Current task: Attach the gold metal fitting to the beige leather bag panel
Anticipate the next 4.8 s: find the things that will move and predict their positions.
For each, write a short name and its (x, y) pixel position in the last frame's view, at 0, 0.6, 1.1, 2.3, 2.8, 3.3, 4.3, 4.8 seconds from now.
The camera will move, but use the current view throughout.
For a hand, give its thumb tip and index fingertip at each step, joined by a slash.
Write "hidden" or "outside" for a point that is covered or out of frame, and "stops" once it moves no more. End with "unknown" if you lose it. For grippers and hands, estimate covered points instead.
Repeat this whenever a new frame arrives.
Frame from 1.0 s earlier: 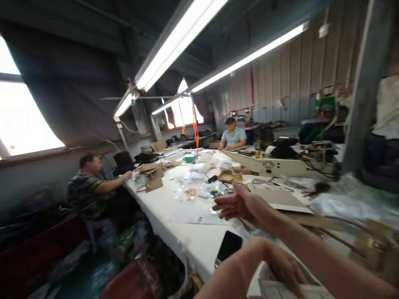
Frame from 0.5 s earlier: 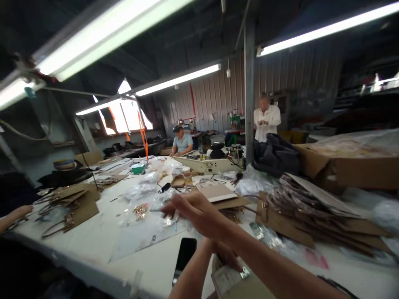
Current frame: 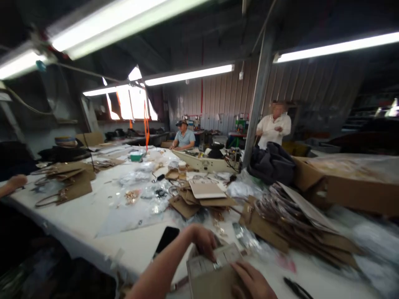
beige leather bag panel: (217, 278) (220, 296) (220, 296) (229, 297) outside outside hidden hidden
black metal hand tool: (298, 289) (298, 289) (298, 289) (243, 243) (229, 246) (226, 246) hidden hidden
left hand: (217, 266)/(211, 254) (215, 258)/(216, 258) (214, 259)/(216, 258) (218, 262)/(215, 258) (218, 261)/(212, 254) (216, 261)/(213, 256) (213, 259)/(212, 257) unknown
right hand: (237, 282)/(231, 257) (224, 271)/(218, 257) (229, 266)/(222, 252) (238, 222)/(246, 244) (225, 224)/(229, 244) (219, 229)/(227, 250) unknown

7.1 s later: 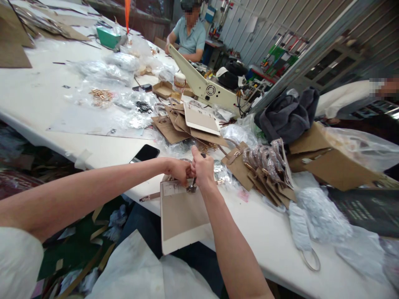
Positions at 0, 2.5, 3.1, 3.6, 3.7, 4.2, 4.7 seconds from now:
beige leather bag panel: (185, 214) (182, 205) (185, 221) stops
black metal hand tool: (198, 173) (210, 193) (207, 187) (212, 188) (211, 188) (205, 184) (214, 193)
left hand: (186, 187)/(189, 182) (185, 194)/(187, 189) (187, 194)/(187, 191) (186, 195)/(189, 193) (186, 194)/(188, 192) (186, 194)/(186, 190) (184, 196)/(189, 194)
right hand: (192, 144)/(199, 162) (212, 175)/(209, 192) (206, 164)/(206, 183) (224, 163)/(218, 184) (224, 168)/(217, 189) (212, 167)/(208, 186) (225, 176)/(218, 196)

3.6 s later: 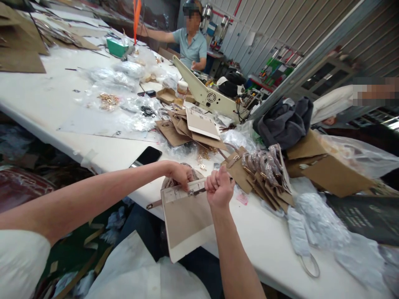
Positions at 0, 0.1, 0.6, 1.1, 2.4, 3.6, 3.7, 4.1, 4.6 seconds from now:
black metal hand tool: (211, 188) (211, 187) (205, 184) (213, 193) (202, 183) (197, 174) (196, 174) (203, 187) (205, 188)
left hand: (186, 195)/(189, 193) (187, 195)/(189, 193) (186, 194)/(187, 191) (185, 196)/(189, 194) (186, 194)/(187, 191) (187, 193)/(185, 186) (187, 193)/(187, 186) (186, 194)/(187, 192) (186, 195)/(187, 192)
right hand: (223, 164)/(218, 185) (223, 168)/(217, 189) (212, 168)/(208, 186) (224, 176)/(217, 196) (201, 154)/(206, 173) (190, 145)/(200, 163) (189, 146)/(198, 164) (208, 166)/(207, 187) (210, 170)/(209, 190)

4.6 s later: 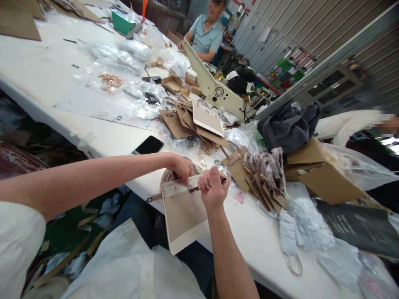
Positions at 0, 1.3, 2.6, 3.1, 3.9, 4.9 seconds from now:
beige leather bag panel: (187, 213) (182, 210) (186, 212) (185, 214) (193, 212) (203, 226)
black metal hand tool: (208, 184) (189, 171) (197, 173) (199, 181) (239, 195) (246, 226)
left hand: (186, 189)/(187, 186) (183, 190)/(191, 183) (183, 191)/(188, 186) (181, 190)/(187, 186) (182, 191)/(192, 189) (189, 200)/(196, 199)
right hand: (216, 167)/(212, 187) (186, 140)/(194, 159) (201, 141)/(204, 163) (205, 160)/(202, 181) (240, 169)/(239, 189) (227, 194)/(216, 187)

